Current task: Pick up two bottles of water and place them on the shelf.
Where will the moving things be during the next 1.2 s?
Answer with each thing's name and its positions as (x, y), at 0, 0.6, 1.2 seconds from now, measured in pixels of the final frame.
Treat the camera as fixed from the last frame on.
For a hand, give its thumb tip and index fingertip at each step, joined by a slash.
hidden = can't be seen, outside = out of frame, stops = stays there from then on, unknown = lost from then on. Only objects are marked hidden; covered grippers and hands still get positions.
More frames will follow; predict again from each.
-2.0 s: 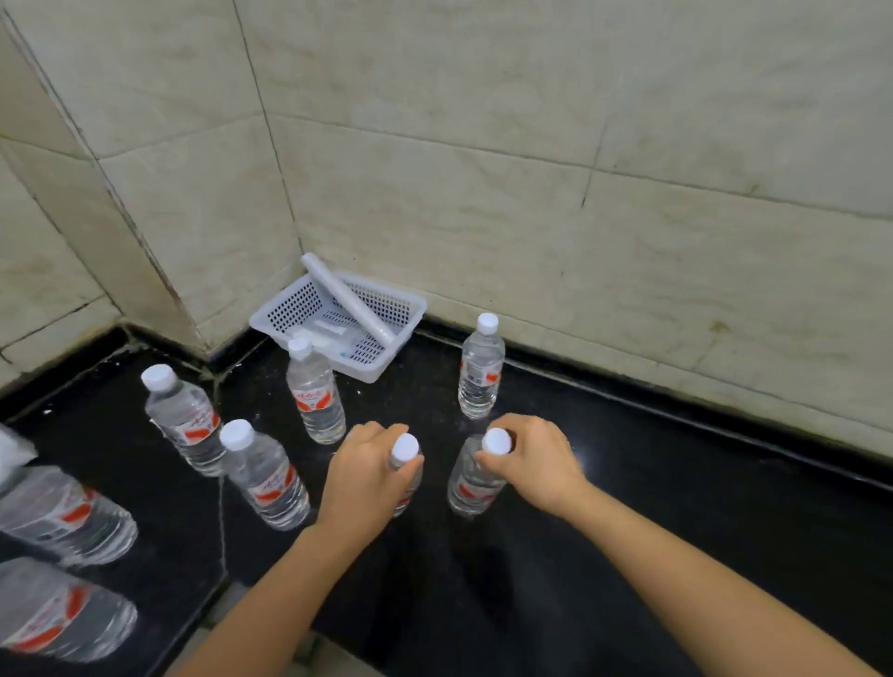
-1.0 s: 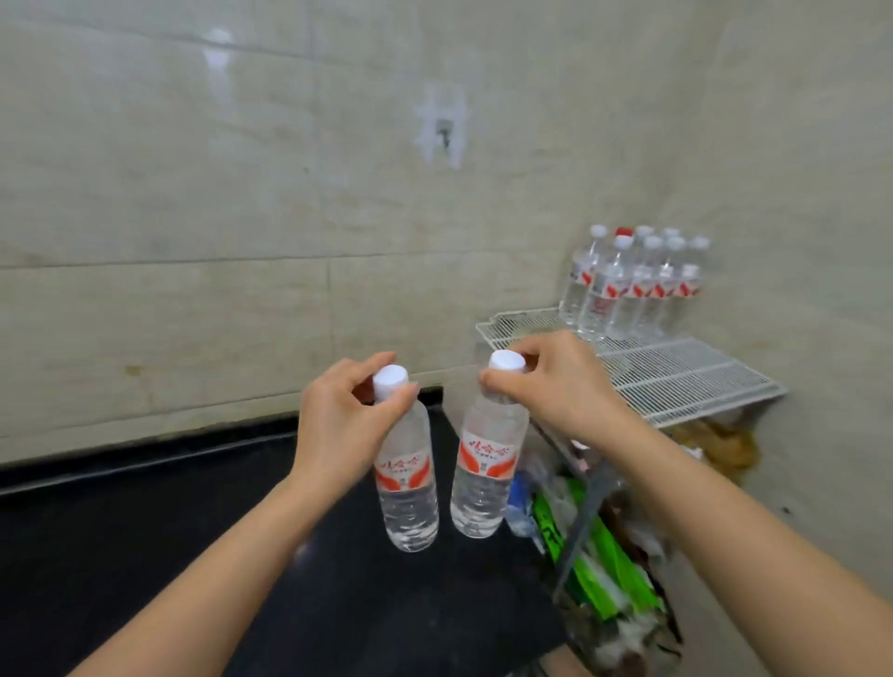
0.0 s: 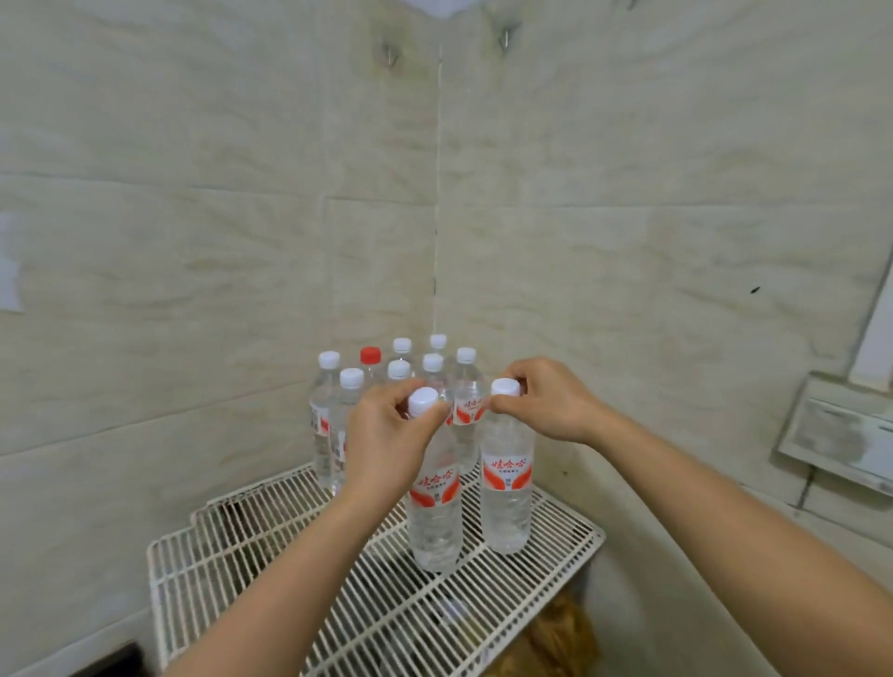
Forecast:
clear water bottle with white cap: (434, 483) (482, 438) (474, 434)
clear water bottle with white cap: (507, 469) (509, 424) (503, 422)
left hand: (446, 399)/(448, 400) (488, 374)/(476, 383) (484, 369)/(470, 372)
right hand: (486, 399)/(511, 404) (492, 378)/(500, 379) (486, 377)/(493, 375)

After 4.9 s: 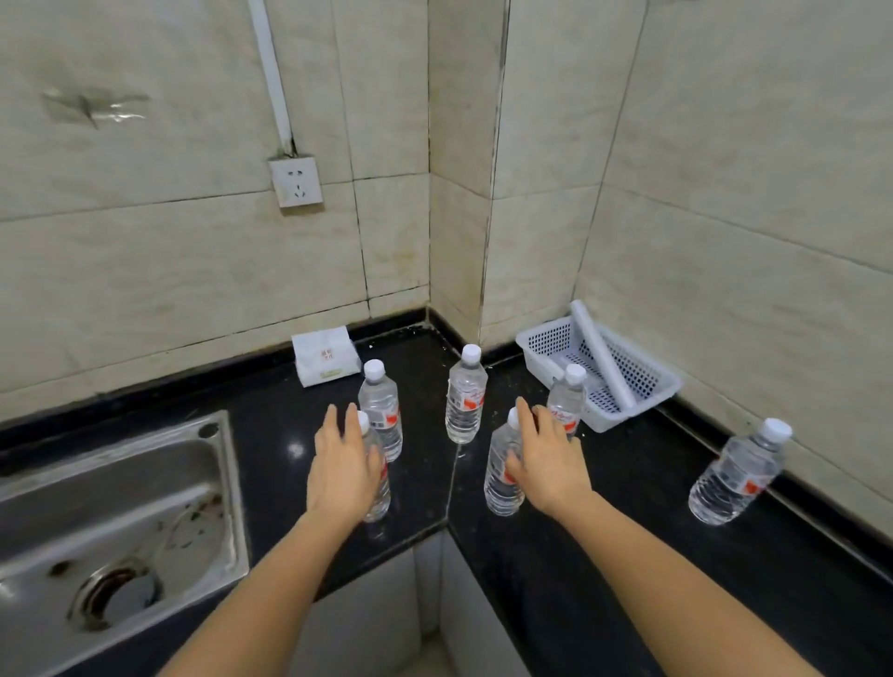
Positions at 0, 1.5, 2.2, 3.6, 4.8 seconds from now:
clear water bottle with white cap: (371, 472) outside hidden hidden hidden
clear water bottle with white cap: (505, 465) outside hidden hidden hidden
left hand: (374, 444)/(352, 405) outside unknown
right hand: (509, 446)/(522, 395) outside unknown

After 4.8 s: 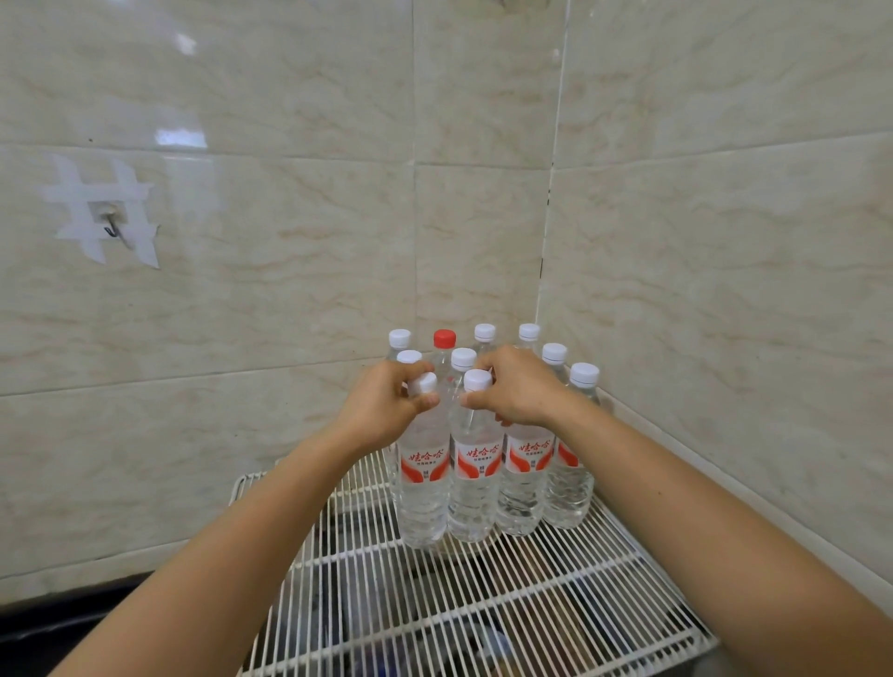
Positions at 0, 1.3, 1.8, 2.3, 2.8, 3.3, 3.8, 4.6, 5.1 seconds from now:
left hand: (439, 392)/(435, 363) outside unknown
right hand: (463, 396)/(480, 393) (1, 607)/(32, 544) outside unknown

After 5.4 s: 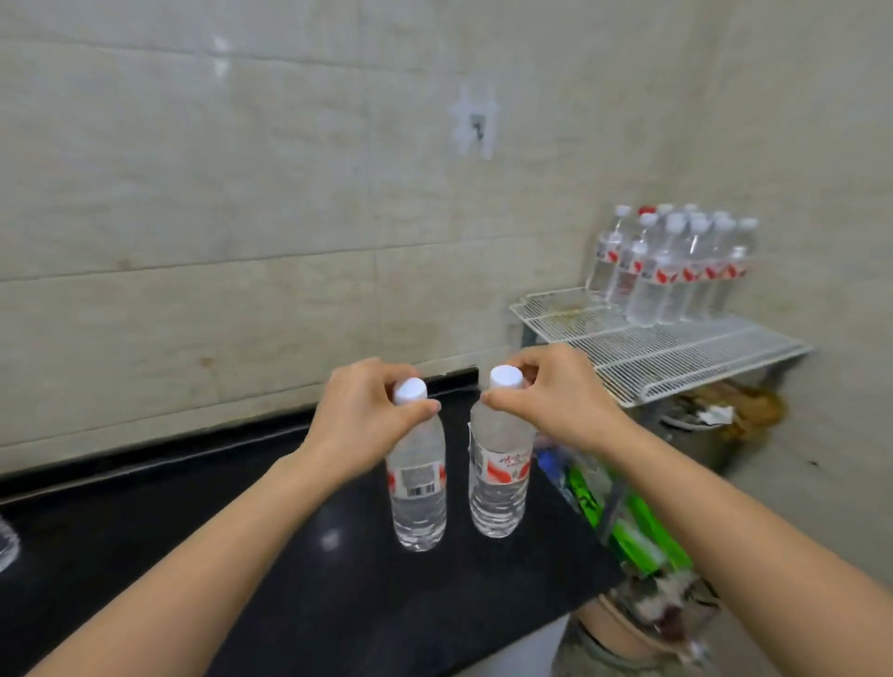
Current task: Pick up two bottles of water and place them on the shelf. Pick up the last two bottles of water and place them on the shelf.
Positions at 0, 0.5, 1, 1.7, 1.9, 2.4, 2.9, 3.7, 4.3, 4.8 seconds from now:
clear water bottle with white cap: (416, 469) (647, 284) (724, 292) (745, 281) (745, 280) stops
clear water bottle with white cap: (500, 456) (725, 298) (789, 284) (788, 271) (782, 273) (782, 269) (785, 268) (775, 271) stops
left hand: (436, 397)/(415, 398) (685, 215)/(668, 217) (757, 241)/(747, 240) (762, 240)/(759, 225) (758, 239)/(759, 225) (752, 237)/(754, 224) (752, 237)/(743, 220) (574, 312)/(562, 299) (179, 623)/(133, 609) outside
right hand: (483, 396)/(511, 402) (729, 227)/(752, 239) (790, 235)/(800, 240) (783, 237)/(797, 241) (778, 236)/(781, 242) (768, 235)/(791, 239) (771, 235)/(789, 239) (606, 308)/(589, 292) (287, 514)/(265, 480) outside

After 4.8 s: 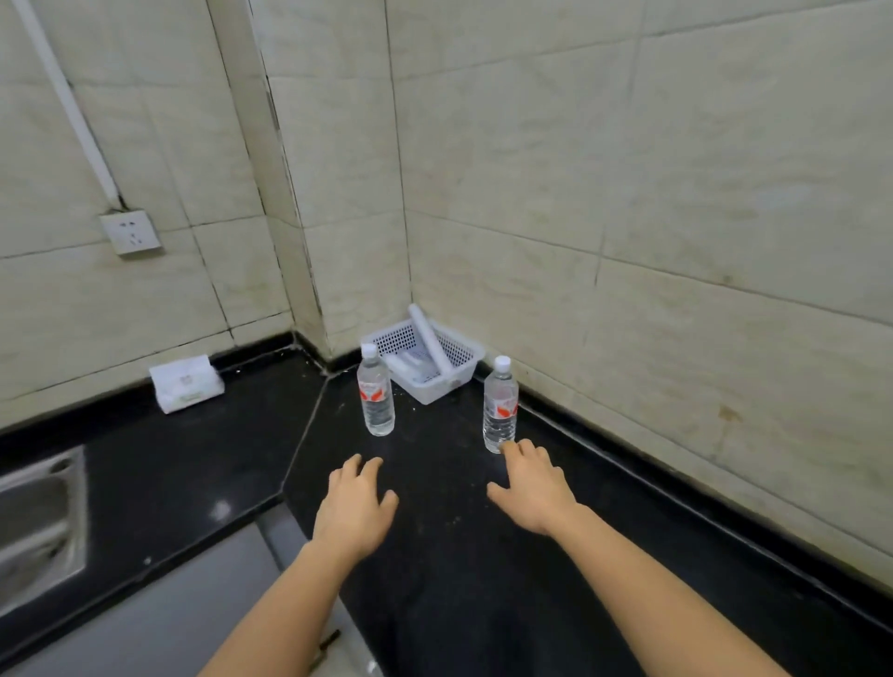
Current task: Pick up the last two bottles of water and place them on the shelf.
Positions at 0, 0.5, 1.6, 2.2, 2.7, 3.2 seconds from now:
clear water bottle with white cap: (375, 392) (375, 392) (626, 523) hidden hidden hidden
clear water bottle with white cap: (500, 406) (500, 406) (803, 653) hidden hidden hidden
left hand: (391, 484)/(374, 451) (372, 371)/(356, 341) (655, 479)/(649, 464) unknown
right hand: (488, 483)/(500, 445) (486, 382)/(500, 351) (806, 567)/(869, 602) unknown

